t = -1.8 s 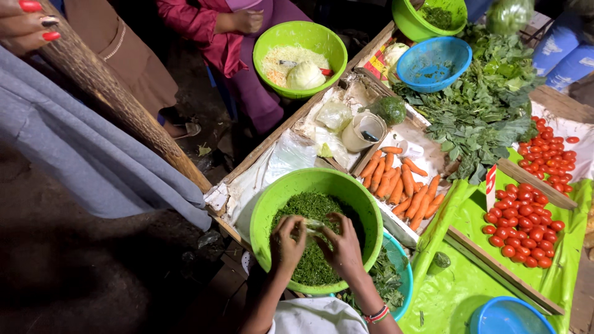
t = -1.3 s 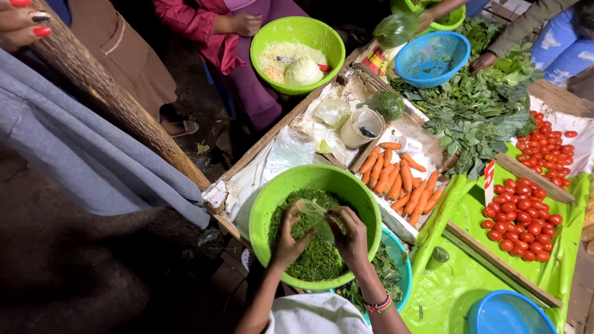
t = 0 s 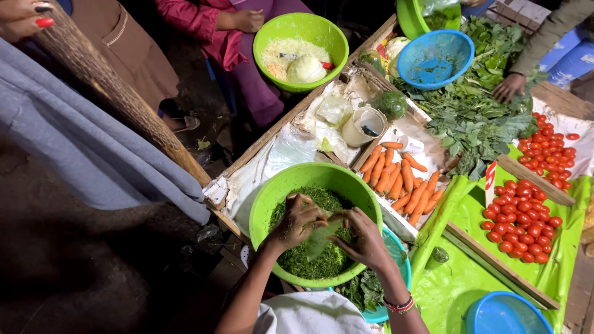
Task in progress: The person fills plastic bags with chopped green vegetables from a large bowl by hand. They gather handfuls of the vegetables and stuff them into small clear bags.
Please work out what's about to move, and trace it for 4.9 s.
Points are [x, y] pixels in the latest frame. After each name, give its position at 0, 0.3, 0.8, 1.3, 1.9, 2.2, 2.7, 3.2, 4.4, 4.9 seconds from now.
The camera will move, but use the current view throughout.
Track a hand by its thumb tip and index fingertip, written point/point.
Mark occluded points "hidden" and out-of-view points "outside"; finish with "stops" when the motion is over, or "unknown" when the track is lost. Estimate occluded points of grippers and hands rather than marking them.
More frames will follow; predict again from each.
small clear plastic bag: [320, 236] [313, 232] [311, 241] [314, 230] [324, 234] [328, 235] [307, 227] [303, 214] [301, 229] [302, 237]
left hand: [327, 226]/[324, 216] [327, 222]/[321, 215] [321, 216]/[314, 214] [317, 229]/[304, 221] [328, 233]/[323, 235] [329, 242]/[319, 240] [293, 219]/[297, 212] [299, 217]/[293, 211] [301, 234]/[286, 223] [296, 211]/[299, 210]
right hand: [333, 236]/[335, 219] [322, 229]/[326, 222] [318, 227]/[318, 225] [318, 228]/[320, 220] [333, 201]/[338, 204] [338, 206]/[340, 209] [335, 208]/[334, 204] [308, 228]/[321, 208] [309, 217]/[303, 206] [304, 219]/[308, 217]

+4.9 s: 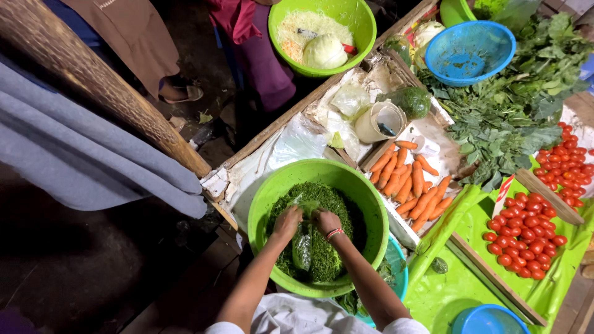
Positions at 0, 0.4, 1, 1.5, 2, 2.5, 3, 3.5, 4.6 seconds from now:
left hand: [299, 211]/[303, 210] [277, 223]/[277, 218] [289, 223]/[298, 219] [273, 228]/[276, 230] [293, 238]/[299, 231] [281, 233]/[280, 238] [292, 249]/[295, 244] [287, 239]/[288, 244] [309, 218]/[304, 212]
right hand: [307, 221]/[312, 218] [324, 222]/[324, 222] [308, 231]/[305, 226] [320, 235]/[318, 228] [303, 242]/[303, 237] [315, 243]/[315, 241] [307, 250]/[305, 240] [309, 249]/[309, 243] [321, 223]/[327, 217]

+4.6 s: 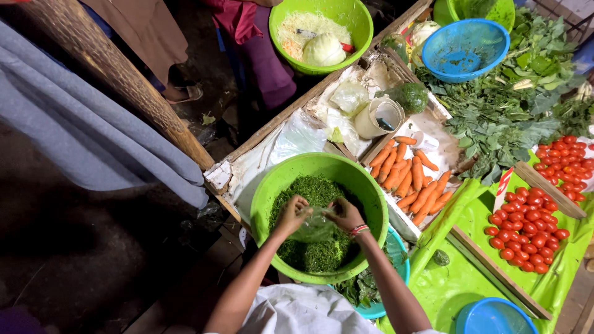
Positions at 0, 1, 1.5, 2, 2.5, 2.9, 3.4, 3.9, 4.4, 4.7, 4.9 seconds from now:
small clear plastic bag: [316, 225] [345, 213] [327, 220] [320, 224] [237, 229] [196, 240] hidden hidden hidden hidden hidden
left hand: [312, 209]/[308, 205] [326, 230]/[329, 212] [306, 226]/[305, 223] [308, 220]/[304, 217] [233, 228]/[229, 224] [205, 226]/[188, 226] [226, 226]/[231, 232] [284, 175]/[271, 166] [263, 225]/[257, 221] [248, 213]/[247, 205] [284, 175]/[284, 170]
right hand: [325, 214]/[331, 208] [369, 217]/[371, 213] [351, 214]/[356, 209] [338, 222]/[342, 215] [299, 226]/[300, 220] [308, 204]/[309, 197] [325, 178]/[329, 167] [321, 177]/[325, 169] [317, 174]/[321, 167] [331, 145]/[333, 140] [339, 131]/[340, 129]

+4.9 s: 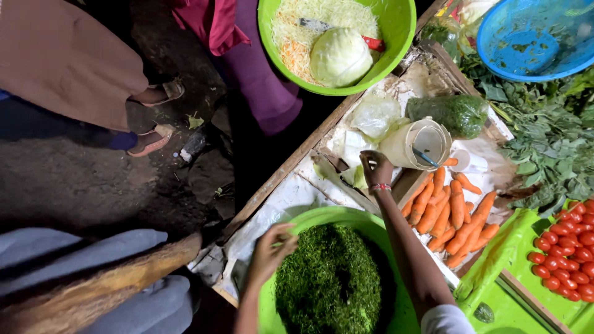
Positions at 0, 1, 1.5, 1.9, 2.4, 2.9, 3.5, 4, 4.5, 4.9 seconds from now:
small clear plastic bag: [357, 148] [364, 155] [340, 261] [338, 290] [327, 311] [339, 309] [340, 297] [351, 297] [340, 290] [336, 300]
left hand: [294, 241]/[293, 228] [339, 248]/[333, 232] [335, 270]/[331, 250] [314, 283]/[315, 282] [281, 275]/[282, 274] [284, 292]/[281, 288] [283, 294]/[282, 290] [288, 294]/[287, 288] [320, 301]/[315, 296] [329, 309]/[323, 306]
right hand: [361, 156]/[363, 153] [385, 152]/[385, 146] [365, 254]/[359, 245] [352, 275]/[358, 261] [367, 309]/[364, 296] [396, 289]/[389, 281] [409, 280]/[402, 268] [424, 272]/[417, 268] [344, 318]/[353, 302] [353, 291]/[350, 285]

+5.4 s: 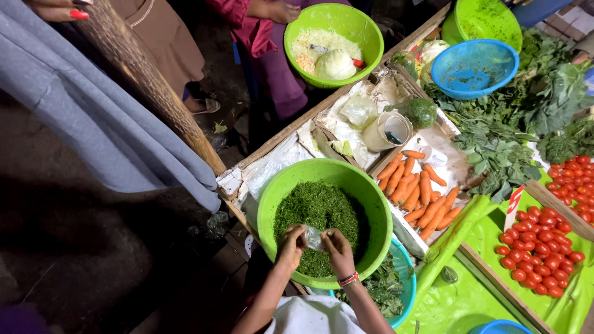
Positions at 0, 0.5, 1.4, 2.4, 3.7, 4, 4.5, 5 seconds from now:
small clear plastic bag: [314, 238] [294, 231] [300, 225] [297, 218] [308, 213] [318, 219] [330, 217] [341, 229]
left hand: [304, 227]/[304, 227] [278, 225]/[279, 227] [278, 224]/[278, 225] [309, 222]/[313, 215] [316, 227]/[320, 223] [329, 235]/[334, 233] [334, 226]/[338, 217] [341, 216]/[343, 209]
right hand: [325, 236]/[322, 236] [310, 210]/[313, 200] [333, 224]/[336, 208] [327, 237]/[325, 221] [327, 240]/[339, 220] [331, 234]/[340, 214] [345, 230]/[351, 218] [347, 218]/[352, 205]

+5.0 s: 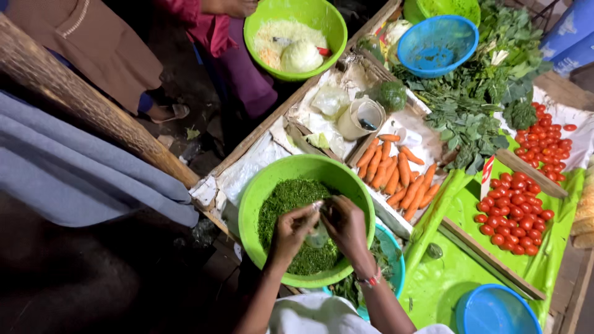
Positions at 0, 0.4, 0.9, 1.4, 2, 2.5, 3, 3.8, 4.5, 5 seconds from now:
small clear plastic bag: [316, 227] [292, 213] [278, 222] [281, 219] [282, 220] [280, 220] [276, 217] [290, 229] [297, 222] [292, 219]
left hand: [315, 214]/[317, 206] [285, 207]/[289, 201] [271, 212]/[275, 206] [273, 212]/[277, 207] [275, 212]/[279, 207] [272, 212]/[276, 207] [270, 211]/[273, 207] [286, 220]/[291, 216] [302, 223]/[306, 218] [295, 218]/[298, 212]
right hand: [321, 215]/[325, 201] [319, 209]/[323, 204] [290, 231]/[290, 229] [313, 218]/[312, 206] [312, 221]/[313, 205] [301, 216]/[302, 204] [292, 223]/[290, 210] [305, 233]/[305, 216] [308, 226]/[317, 214] [306, 225]/[319, 195]

